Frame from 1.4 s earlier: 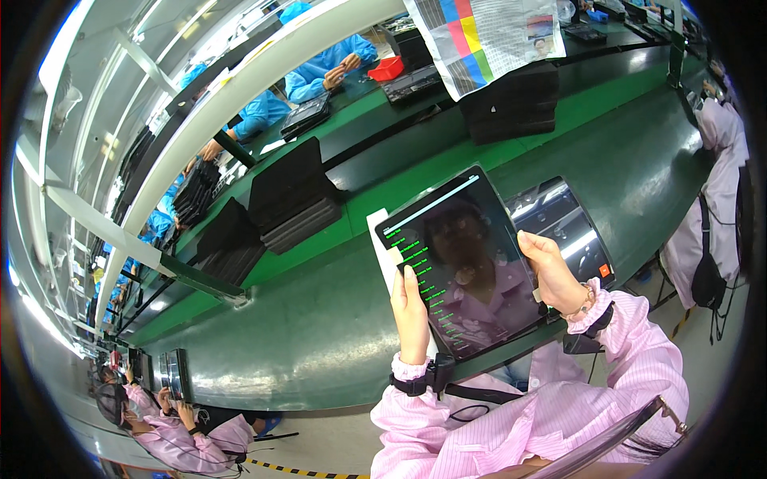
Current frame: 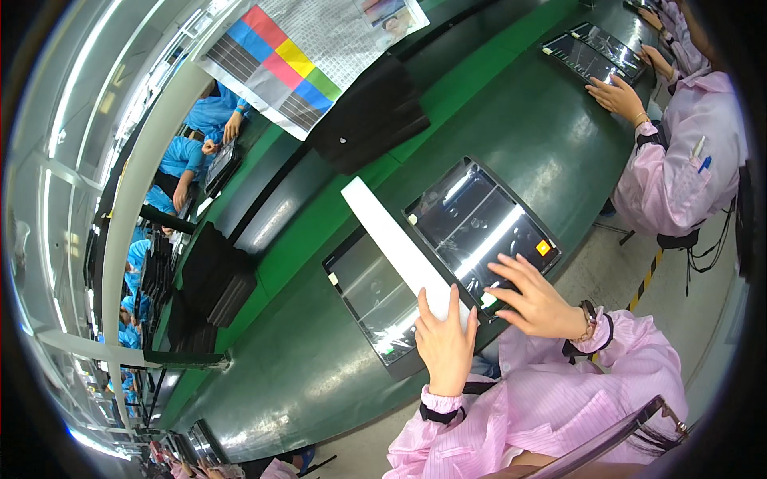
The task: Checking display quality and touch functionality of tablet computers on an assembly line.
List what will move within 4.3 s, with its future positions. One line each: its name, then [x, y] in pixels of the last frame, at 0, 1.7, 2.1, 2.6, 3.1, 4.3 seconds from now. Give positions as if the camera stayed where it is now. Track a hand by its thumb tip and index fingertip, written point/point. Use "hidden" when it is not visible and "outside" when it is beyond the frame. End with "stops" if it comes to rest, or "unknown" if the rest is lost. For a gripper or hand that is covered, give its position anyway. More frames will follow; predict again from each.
black tablet: [482, 234] [482, 234] [495, 228] [491, 230] [483, 220] [400, 258]
white foam strip: [405, 251] [412, 273] stops
left hand: [469, 318]/[453, 294] [412, 370]/[387, 362] [412, 368]/[384, 356] [410, 366]/[380, 353] [443, 355]/[413, 326] [371, 353]/[377, 317]
right hand: [503, 318]/[494, 294] [536, 267]/[530, 235] [541, 194]/[545, 200] [536, 198]/[526, 209] [550, 203]/[530, 210] [439, 226]/[415, 223]

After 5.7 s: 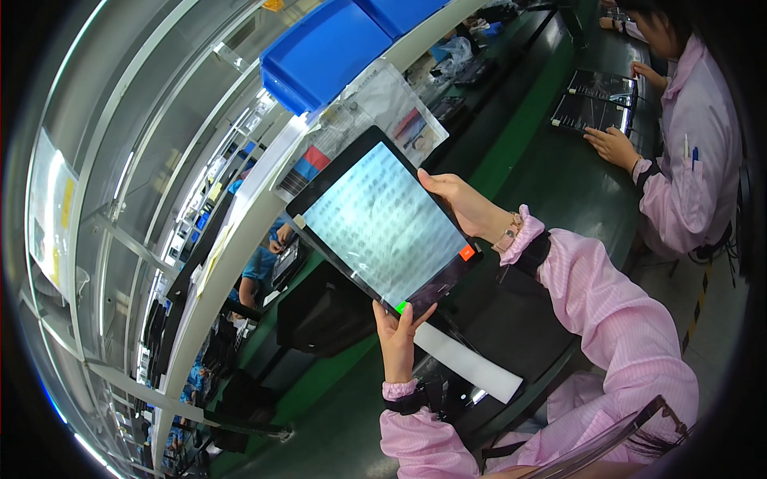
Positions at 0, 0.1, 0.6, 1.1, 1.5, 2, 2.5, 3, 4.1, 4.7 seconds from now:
black tablet: [383, 224] [383, 226] [385, 229] [385, 230] [391, 233] [457, 298] [469, 318] [461, 290] [426, 285] [427, 284]
left hand: [409, 309]/[386, 285] [410, 310]/[387, 286] [408, 310]/[391, 289] [407, 309]/[389, 289] [409, 311]/[397, 291] [429, 331]/[426, 318] [430, 358]/[425, 338] [480, 390]/[478, 373] [471, 391]/[457, 373] [467, 390]/[457, 372]
right hand: [420, 171]/[401, 196] [420, 175]/[401, 196] [416, 179]/[400, 200] [416, 180]/[401, 200] [425, 185]/[409, 203] [508, 251]/[494, 268] [526, 275]/[506, 292] [532, 251]/[510, 270] [510, 252]/[481, 275] [508, 252]/[477, 276]

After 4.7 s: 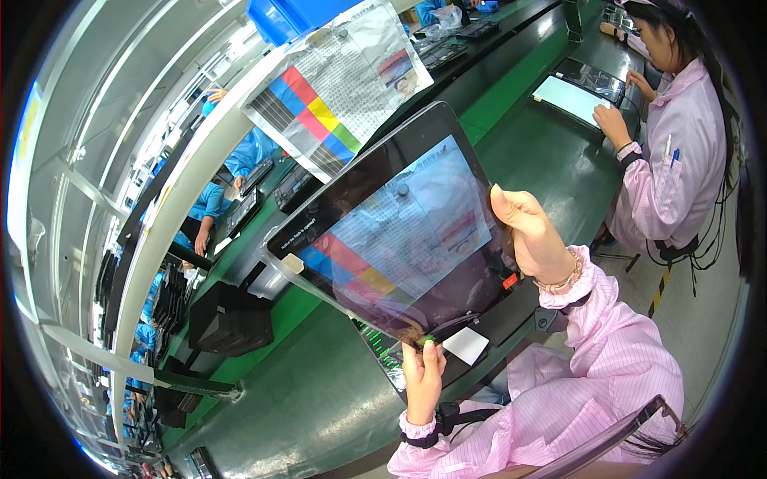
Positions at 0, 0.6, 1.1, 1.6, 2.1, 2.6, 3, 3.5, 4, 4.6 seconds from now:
black tablet: [395, 228] [432, 270] [466, 301] [495, 263] [456, 269] stops
white foam strip: [465, 345] [465, 345] [465, 345] [403, 302] [442, 251] [470, 215] stops
left hand: [432, 347]/[420, 327] [438, 356]/[420, 334] [417, 338]/[432, 345] [494, 351]/[482, 333] [536, 341]/[522, 314] [481, 353]/[475, 342] [484, 347]/[475, 336] [398, 379]/[387, 373] [435, 357]/[428, 350] [459, 343]/[450, 331]
right hand: [497, 191]/[460, 214] [507, 239]/[477, 235] [522, 261]/[506, 273] [510, 214]/[504, 225] [495, 291]/[479, 261] [514, 264]/[498, 239] stops

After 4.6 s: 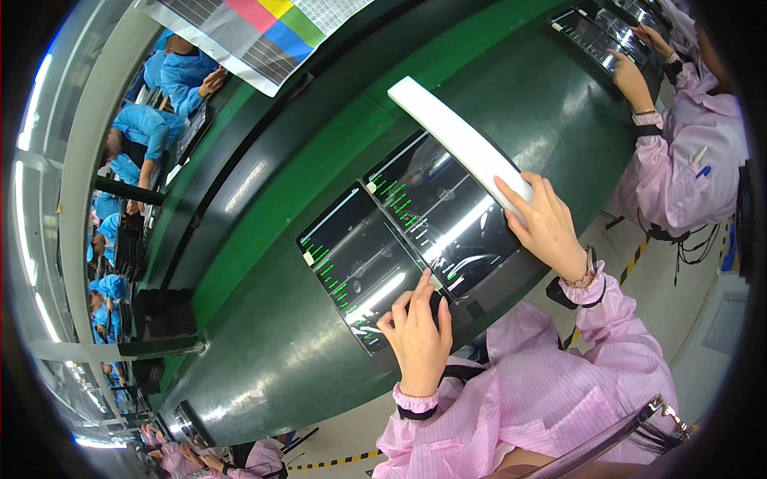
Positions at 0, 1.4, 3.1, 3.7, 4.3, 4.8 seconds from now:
white foam strip: [470, 144] [469, 143] [460, 148] [465, 145] [352, 298] [292, 347]
left hand: [443, 307]/[432, 291] [441, 305]/[435, 291] [455, 322]/[450, 312] [457, 321]/[452, 311] [419, 343]/[404, 327] [316, 374]/[306, 361]
right hand: [517, 216]/[502, 181] [518, 219]/[502, 183] [519, 212]/[503, 180] [518, 212]/[503, 178] [457, 342]/[441, 304] [451, 373]/[434, 354]

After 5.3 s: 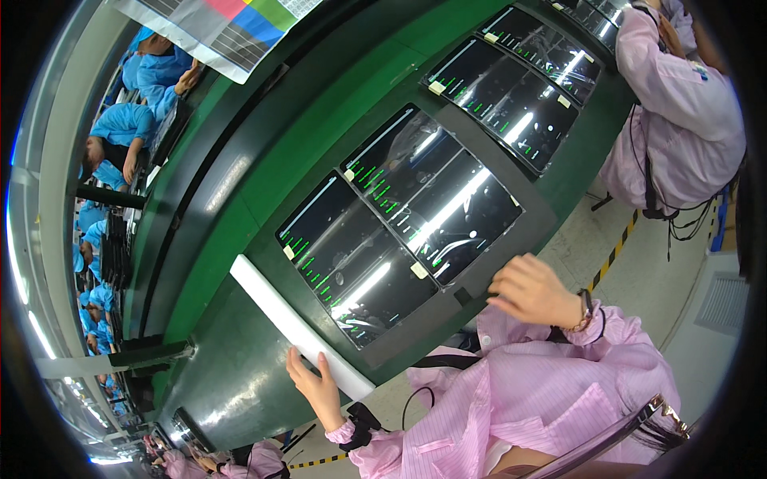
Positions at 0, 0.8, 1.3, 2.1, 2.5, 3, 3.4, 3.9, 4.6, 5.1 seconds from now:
black tablet: [355, 257] [355, 257] [270, 255] [206, 232] [189, 227] [168, 256] stops
black tablet: [431, 194] [431, 194] [330, 191] [244, 174] [223, 175] [188, 207] stops
white foam strip: [300, 329] [289, 334] [285, 352] [284, 353] [283, 351] [289, 327] [301, 320] [299, 319] [297, 312] [297, 312]
black foam tray: [398, 234] [359, 236] [298, 238] [231, 215] [214, 209] [196, 236] stops
black tablet: [503, 102] [503, 102] [503, 102] [503, 102] [503, 102] [503, 102] [503, 102] [503, 102] [468, 153] [375, 284]
black tablet: [543, 53] [543, 53] [543, 53] [543, 53] [543, 53] [543, 53] [543, 53] [543, 53] [511, 80] [446, 206]
black foam tray: [527, 72] [527, 72] [527, 72] [527, 72] [527, 72] [527, 72] [527, 72] [509, 74] [487, 113] [411, 239]
left hand: [324, 360]/[294, 351] [332, 373]/[293, 362] [330, 380]/[291, 377] [330, 374]/[293, 377] [329, 370]/[294, 373] [338, 354]/[300, 354] [351, 342]/[300, 342] [348, 334]/[299, 332] [406, 342]/[354, 323] [393, 349]/[351, 336]
right hand: [496, 311]/[498, 296] [486, 258]/[493, 227] [409, 263]/[410, 234] [299, 223]/[293, 196] [269, 217]/[263, 193] [409, 253]/[395, 221] [561, 77]/[562, 68] [602, 48]/[577, 33] [527, 53]/[530, 56] [507, 160]/[496, 144]

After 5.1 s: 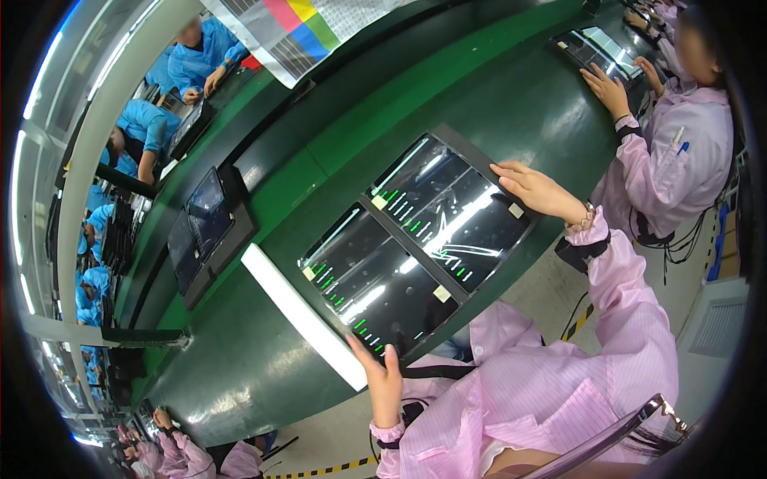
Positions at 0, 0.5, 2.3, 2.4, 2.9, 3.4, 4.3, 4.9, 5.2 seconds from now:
black tablet: [209, 213] [209, 213] [209, 213] [209, 213] [134, 234] [141, 238] [168, 220] [441, 89] [529, 114]
black foam tray: [210, 237] [210, 237] [183, 270] [184, 268] [178, 278] [178, 278] [166, 275] hidden hidden
left hand: [389, 350]/[350, 336] [379, 359]/[342, 340] [195, 296]/[194, 297] [193, 298]/[193, 299] [205, 239]/[188, 264] [182, 276]/[184, 284] [188, 276]/[191, 271] unknown
right hand: [505, 182]/[497, 169] [502, 193]/[495, 173] [517, 179]/[514, 169] [512, 178]/[508, 168] [521, 182]/[522, 176] [248, 193]/[276, 187] [227, 197]/[228, 194] [507, 98]/[495, 98] [588, 142]/[578, 135]

